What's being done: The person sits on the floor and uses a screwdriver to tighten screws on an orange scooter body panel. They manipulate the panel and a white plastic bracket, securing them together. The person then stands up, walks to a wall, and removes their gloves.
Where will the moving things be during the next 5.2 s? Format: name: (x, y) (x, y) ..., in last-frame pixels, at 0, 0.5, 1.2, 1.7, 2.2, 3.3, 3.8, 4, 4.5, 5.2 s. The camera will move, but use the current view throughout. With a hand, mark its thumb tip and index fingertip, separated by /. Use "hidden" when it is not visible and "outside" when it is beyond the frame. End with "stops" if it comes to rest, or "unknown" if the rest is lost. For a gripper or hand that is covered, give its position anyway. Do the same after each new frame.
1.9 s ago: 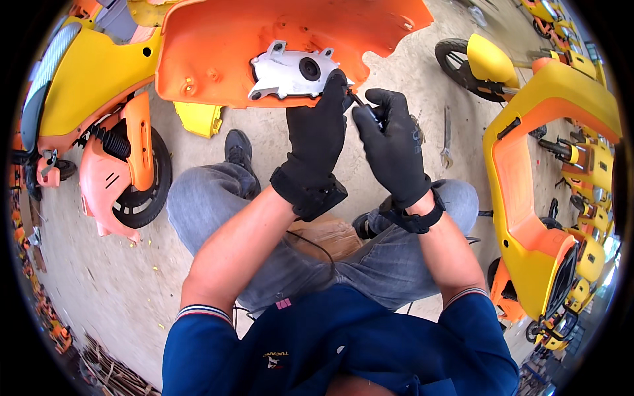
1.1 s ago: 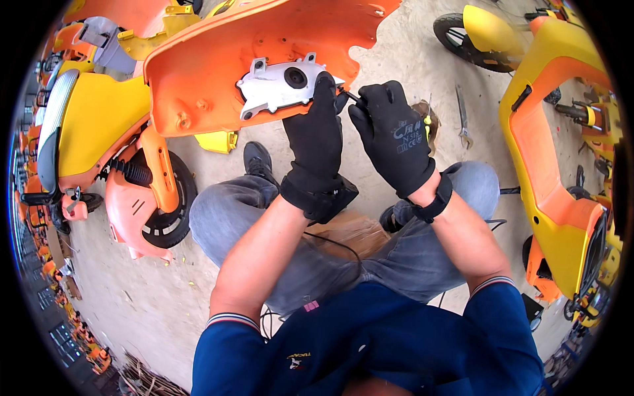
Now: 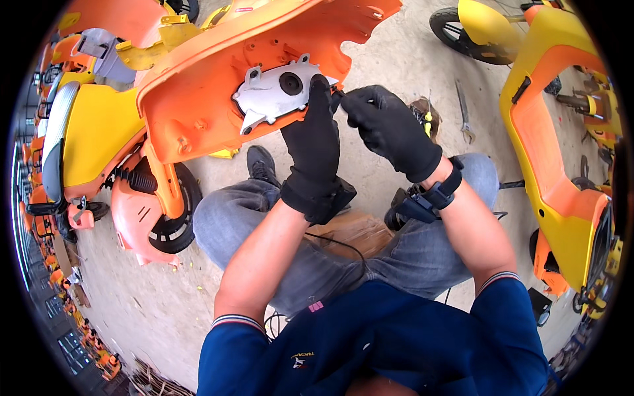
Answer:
black-handled screwdriver: (344, 96) (340, 97) (339, 97) (343, 97) (355, 104) (350, 98) (348, 97) stops
left hand: (319, 84)/(316, 75) (314, 85)/(314, 76) (314, 86)/(314, 78) (311, 85)/(316, 79) (322, 92)/(324, 86) (324, 102)/(315, 78) (324, 105)/(319, 80) (326, 103)/(320, 79) (325, 92)/(331, 90) (329, 104)/(321, 80)
right hand: (349, 106)/(348, 109) (348, 110)/(351, 114) (351, 99)/(350, 103) (344, 109)/(349, 102) (349, 110)/(356, 96) (354, 101)/(353, 111) (354, 101)/(355, 107) (353, 100)/(358, 104) (353, 97)/(352, 111) (350, 102)/(353, 100)

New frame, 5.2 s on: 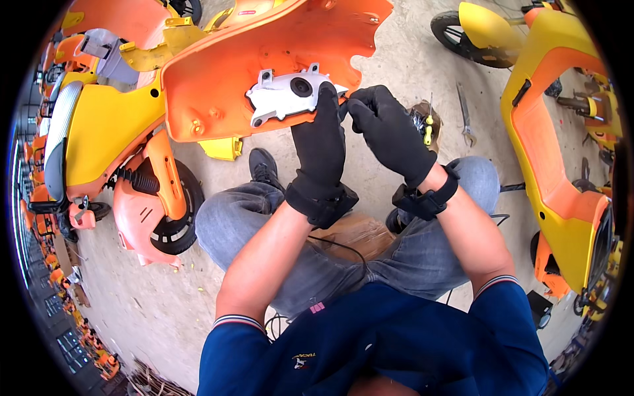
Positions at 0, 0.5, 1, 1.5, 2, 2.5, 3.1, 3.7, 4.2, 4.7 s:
orange scooter panel with white bracket: (269, 69) (264, 59) (321, 51) (346, 58) (301, 34) (330, 12) (456, 71) (389, 82) (347, 93) (345, 112)
left hand: (333, 107)/(326, 83) (315, 93)/(315, 78) (337, 110)/(336, 98) (330, 78)/(332, 62) (369, 90)/(367, 69) (347, 87)/(341, 61) (298, 69)/(306, 60) (395, 101)/(391, 94) (410, 109)/(399, 95) (353, 76)/(354, 68)
right hand: (354, 105)/(356, 103) (368, 99)/(361, 89) (391, 89)/(402, 84) (396, 82)/(399, 97) (393, 119)/(381, 98) (400, 116)/(392, 87) (493, 117)/(484, 98) (419, 102)/(423, 105) (376, 117)/(386, 115) (400, 119)/(397, 119)

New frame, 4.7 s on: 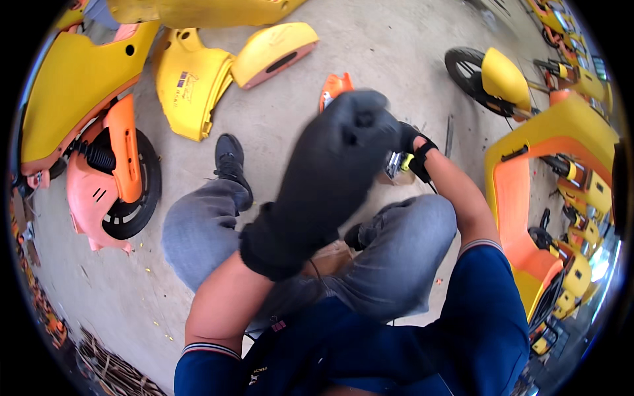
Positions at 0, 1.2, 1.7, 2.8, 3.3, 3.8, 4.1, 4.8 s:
right hand: (385, 138)/(381, 137) (451, 155)/(447, 148) (450, 161)/(446, 153) outside (365, 17)/outside (312, 117)/(304, 94) (322, 66)/(298, 55) (390, 132)/(376, 128)

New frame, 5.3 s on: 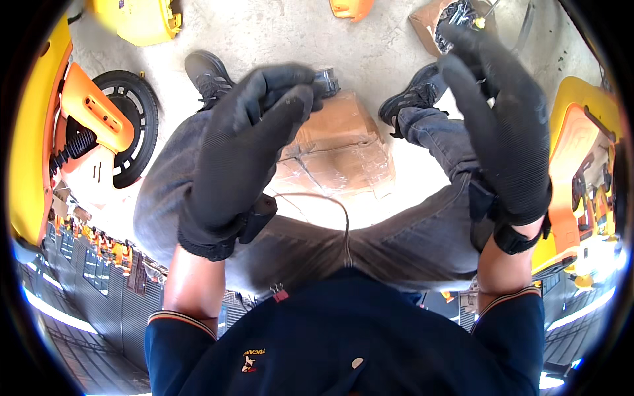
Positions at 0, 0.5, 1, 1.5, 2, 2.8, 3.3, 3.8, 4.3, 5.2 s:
left hand: (298, 92)/(309, 80) (79, 244)/(95, 191) (159, 302)/(163, 300) (186, 290)/(192, 292) (153, 350)/(149, 342) (128, 329)/(130, 326) (130, 305)/(131, 301) (130, 295)/(130, 292) (127, 293)/(124, 290) (141, 284)/(141, 281)
right hand: (453, 66)/(452, 31) (440, 100)/(438, 89) (545, 149)/(552, 141) unknown

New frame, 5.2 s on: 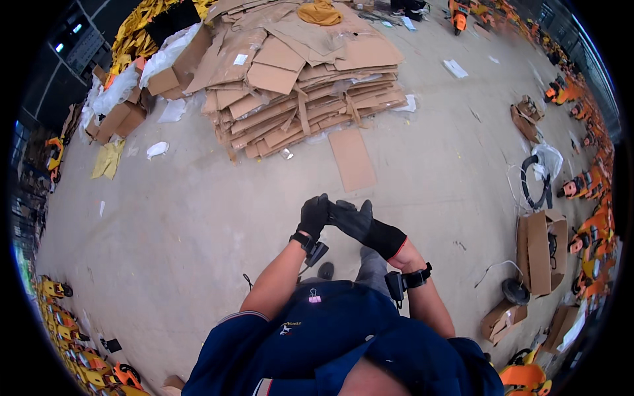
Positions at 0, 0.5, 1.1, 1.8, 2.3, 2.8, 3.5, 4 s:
black work gloves: hidden hidden (410, 118) (422, 72) (442, 68) (493, 68) (515, 60) (515, 46)
left hand: (326, 195)/(326, 206) (396, 142)/(397, 140) (399, 98)/(400, 100) (409, 67)/(409, 69) (422, 57)/(423, 64) (490, 56)/(494, 65) (512, 50)/(516, 58) (512, 36)/(514, 42)
right hand: (378, 230)/(365, 221) (399, 153)/(392, 153) (437, 113)/(432, 114) (431, 68)/(430, 71) (449, 65)/(448, 66) (496, 69)/(493, 69) (518, 60)/(516, 60) (516, 48)/(513, 47)

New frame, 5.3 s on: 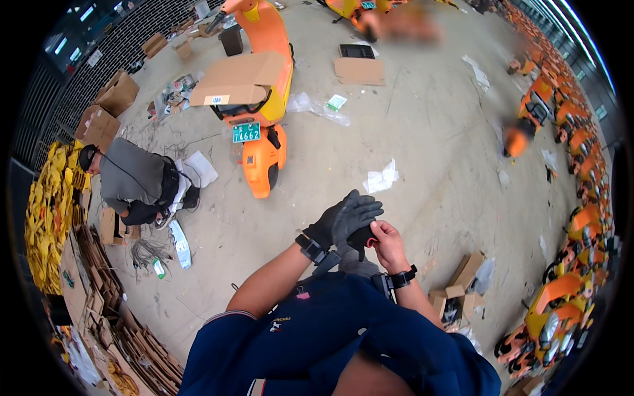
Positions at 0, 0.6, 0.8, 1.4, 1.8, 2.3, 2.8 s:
black work gloves: (362, 238) (371, 83) (372, 48) (363, 5) outside outside outside
left hand: (355, 189)/(376, 198) (355, 60)/(371, 66) (358, 32)/(370, 35) outside/(364, 0) outside outside outside
right hand: (375, 221)/(371, 224) (375, 71)/(370, 73) (375, 40)/(372, 42) (364, 0)/(362, 1) outside outside outside

